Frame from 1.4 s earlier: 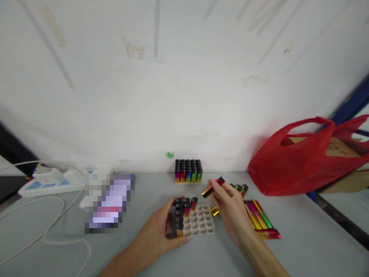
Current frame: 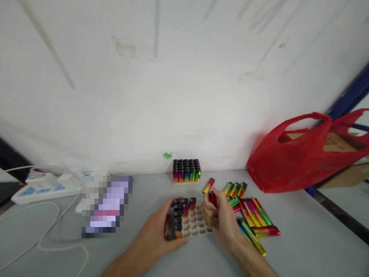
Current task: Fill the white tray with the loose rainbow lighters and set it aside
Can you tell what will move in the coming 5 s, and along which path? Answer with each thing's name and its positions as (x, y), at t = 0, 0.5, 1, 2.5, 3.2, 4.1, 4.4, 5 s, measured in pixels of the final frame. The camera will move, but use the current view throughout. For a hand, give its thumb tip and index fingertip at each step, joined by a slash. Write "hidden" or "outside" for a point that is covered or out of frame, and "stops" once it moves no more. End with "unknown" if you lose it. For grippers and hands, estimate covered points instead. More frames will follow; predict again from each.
red-gold rainbow lighter: (212, 199) (211, 195) (216, 200) (210, 199) (187, 214) stops
right hand: (209, 187)/(213, 210) (216, 181)/(207, 193) (217, 182)/(216, 210) (211, 183)/(206, 202) (181, 217)/(181, 213) (203, 196)/(195, 191) (209, 195)/(204, 190) (210, 190)/(204, 183)

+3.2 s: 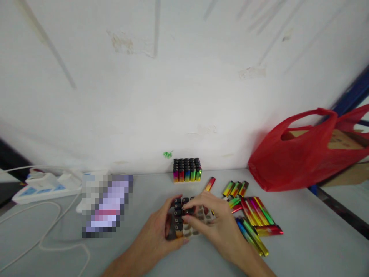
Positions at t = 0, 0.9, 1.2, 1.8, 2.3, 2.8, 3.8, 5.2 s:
red-gold rainbow lighter: (209, 185) (209, 185) (211, 183) (212, 187) (219, 191) (211, 192) (213, 202) (215, 200)
right hand: (182, 217)/(183, 213) (204, 195)/(196, 190) (210, 193)/(205, 189) (211, 189)/(206, 182) (216, 178)/(205, 179) (221, 178)/(204, 186) (207, 192)/(216, 213) (211, 184)/(217, 211)

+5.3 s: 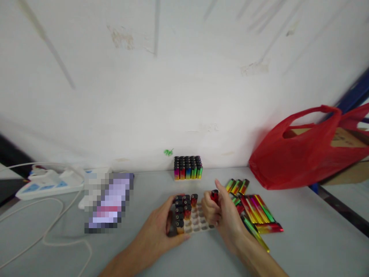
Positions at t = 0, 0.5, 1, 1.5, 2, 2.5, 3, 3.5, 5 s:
red-gold rainbow lighter: (214, 197) (187, 215) (187, 224) stops
green-gold rainbow lighter: (229, 185) (229, 185) (229, 185) (229, 185) (218, 183) (209, 192) (211, 195) (214, 199) (212, 202)
right hand: (212, 181)/(215, 208) (183, 216)/(182, 212) (185, 230)/(184, 224) (204, 196)/(199, 198) (214, 192)/(212, 188) (216, 195)/(206, 191) unknown

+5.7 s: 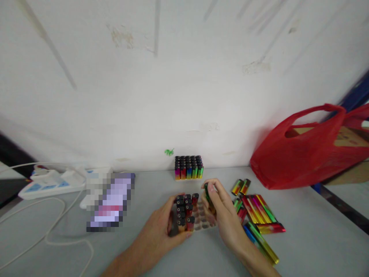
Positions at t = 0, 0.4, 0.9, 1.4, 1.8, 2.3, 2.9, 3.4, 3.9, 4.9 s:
green-gold rainbow lighter: (209, 195) (194, 207) (190, 215) stops
green-gold rainbow lighter: (245, 186) (245, 186) (245, 186) (245, 186) (245, 186) hidden hidden hidden (219, 186) (215, 194)
green-gold rainbow lighter: (237, 187) (237, 187) (237, 187) (237, 187) (231, 182) (228, 179) (221, 182) (224, 181) (226, 183) (231, 192)
right hand: (208, 184)/(203, 194) (193, 201)/(191, 199) (190, 214)/(185, 214) (189, 216)/(186, 223) (217, 185)/(212, 182) (228, 187)/(224, 184) (229, 189)/(222, 187) (234, 188)/(229, 189) (214, 188)/(215, 189) (214, 180)/(215, 204)

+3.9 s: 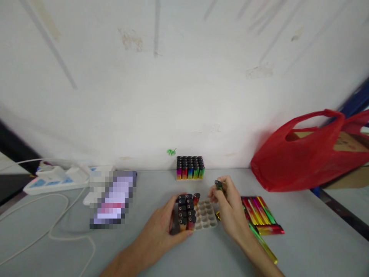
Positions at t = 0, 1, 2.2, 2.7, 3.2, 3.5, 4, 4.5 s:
green-gold rainbow lighter: (220, 186) (216, 194) hidden hidden (211, 198) (200, 193) (196, 206) (197, 204)
green-gold rainbow lighter: (227, 184) (232, 192) (232, 192) (232, 192) (232, 192) (232, 192) (232, 192) hidden
right hand: (215, 188)/(216, 190) (215, 180)/(215, 204) unknown

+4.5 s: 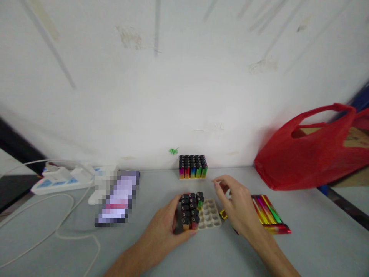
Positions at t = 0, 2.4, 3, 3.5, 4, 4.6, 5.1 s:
green-gold rainbow lighter: hidden (212, 199) (212, 192) (211, 187) (201, 204) (201, 208) (202, 209)
right hand: (215, 183)/(212, 186) (209, 184)/(213, 210) unknown

